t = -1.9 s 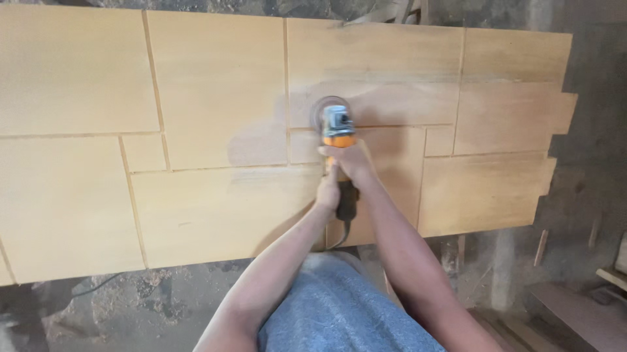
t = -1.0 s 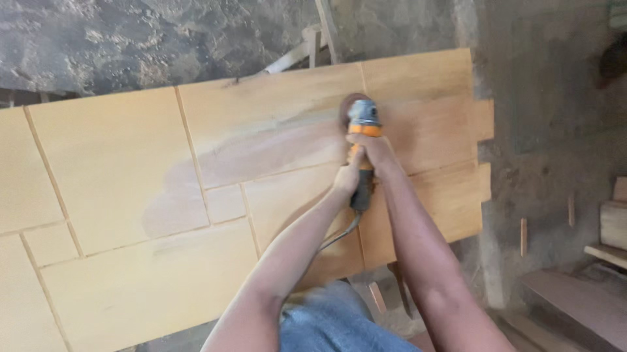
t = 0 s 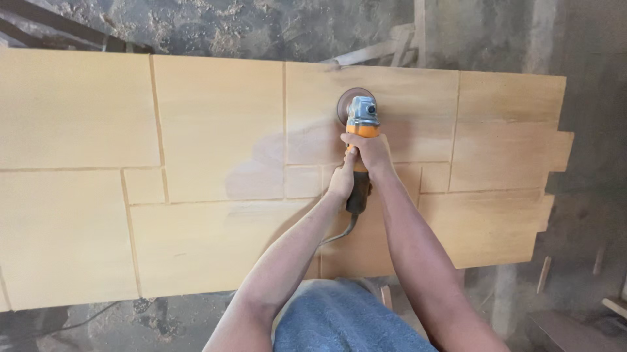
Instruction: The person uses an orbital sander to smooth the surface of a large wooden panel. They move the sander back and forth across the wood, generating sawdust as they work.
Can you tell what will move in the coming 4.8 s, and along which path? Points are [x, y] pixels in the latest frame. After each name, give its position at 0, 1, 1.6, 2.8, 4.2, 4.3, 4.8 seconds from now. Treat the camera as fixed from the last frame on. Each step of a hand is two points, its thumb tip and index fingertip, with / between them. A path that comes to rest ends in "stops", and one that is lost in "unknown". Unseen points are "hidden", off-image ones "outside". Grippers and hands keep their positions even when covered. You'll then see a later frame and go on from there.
orange and black corded disc sander: [362, 140] [356, 143] [419, 136] [314, 112] [297, 97] [310, 101] [436, 119]
left hand: [352, 149]/[367, 173] [348, 157]/[370, 165] [410, 145]/[415, 170] [303, 127]/[332, 140] [289, 111]/[322, 117] [302, 116]/[329, 114] [427, 125]/[432, 155]
right hand: [344, 136]/[348, 139] [345, 149]/[351, 140] [409, 132]/[411, 133] [297, 116]/[305, 113] [285, 102]/[297, 95] [299, 106]/[308, 98] [423, 112]/[421, 117]

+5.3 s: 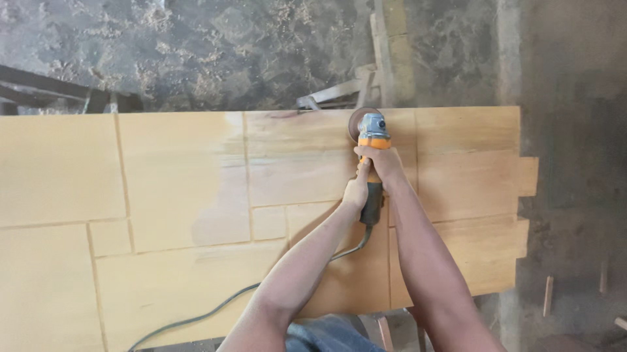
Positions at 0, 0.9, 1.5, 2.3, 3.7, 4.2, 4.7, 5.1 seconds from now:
orange and black corded disc sander: [373, 153] [282, 143] [288, 142] [288, 143] [336, 142] [392, 159] [352, 158] [315, 155]
left hand: [366, 161]/[381, 186] [273, 155]/[305, 167] [280, 154]/[312, 161] [283, 158]/[308, 164] [332, 155]/[357, 161] [384, 168]/[393, 191] [344, 168]/[361, 190] [302, 167]/[328, 186]
right hand: [357, 151]/[361, 152] [265, 147]/[273, 141] [278, 143]/[286, 137] [273, 152]/[278, 130] [324, 144]/[328, 137] [378, 155]/[381, 156] [336, 156]/[340, 158] [298, 155]/[304, 153]

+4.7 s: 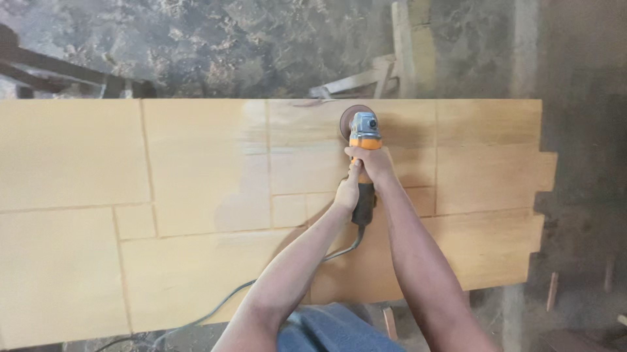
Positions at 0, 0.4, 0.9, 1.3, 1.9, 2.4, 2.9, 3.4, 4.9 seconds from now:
orange and black corded disc sander: [364, 153] [327, 149] [349, 158] [438, 160] [268, 184] [391, 182] [336, 185] [308, 189] [418, 179]
left hand: [355, 163]/[372, 185] [313, 161]/[338, 180] [342, 171]/[365, 179] [426, 169]/[431, 194] [268, 206]/[298, 193] [385, 193]/[392, 219] [329, 197]/[348, 218] [305, 206]/[329, 206] [412, 190]/[423, 210]
right hand: [349, 151]/[352, 153] [310, 149]/[315, 147] [337, 164]/[340, 154] [423, 158]/[422, 160] [259, 199]/[269, 169] [379, 178]/[381, 182] [319, 185]/[325, 186] [292, 196]/[301, 184] [405, 178]/[406, 177]

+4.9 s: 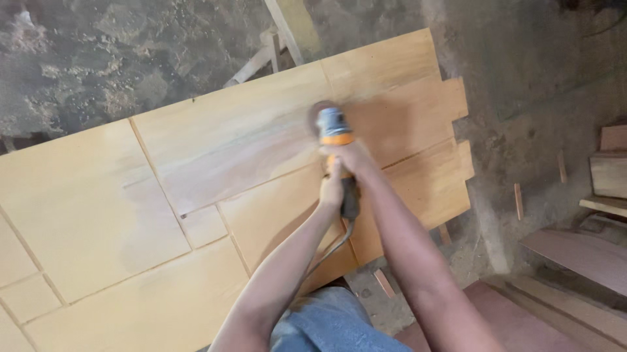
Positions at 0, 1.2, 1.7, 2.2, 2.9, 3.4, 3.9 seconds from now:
orange and black corded disc sander: [339, 149] [326, 135] [291, 135] [151, 161] [132, 210] [275, 158] [327, 211]
left hand: [337, 161]/[354, 177] [318, 148]/[337, 167] [286, 148]/[303, 170] [153, 181]/[187, 172] [130, 231]/[162, 211] [272, 169]/[294, 188] [314, 221]/[320, 241]
right hand: [323, 151]/[327, 149] [308, 135]/[312, 138] [274, 135]/[278, 134] [135, 175]/[153, 162] [113, 228]/[130, 212] [259, 160]/[266, 159] [313, 214]/[316, 210]

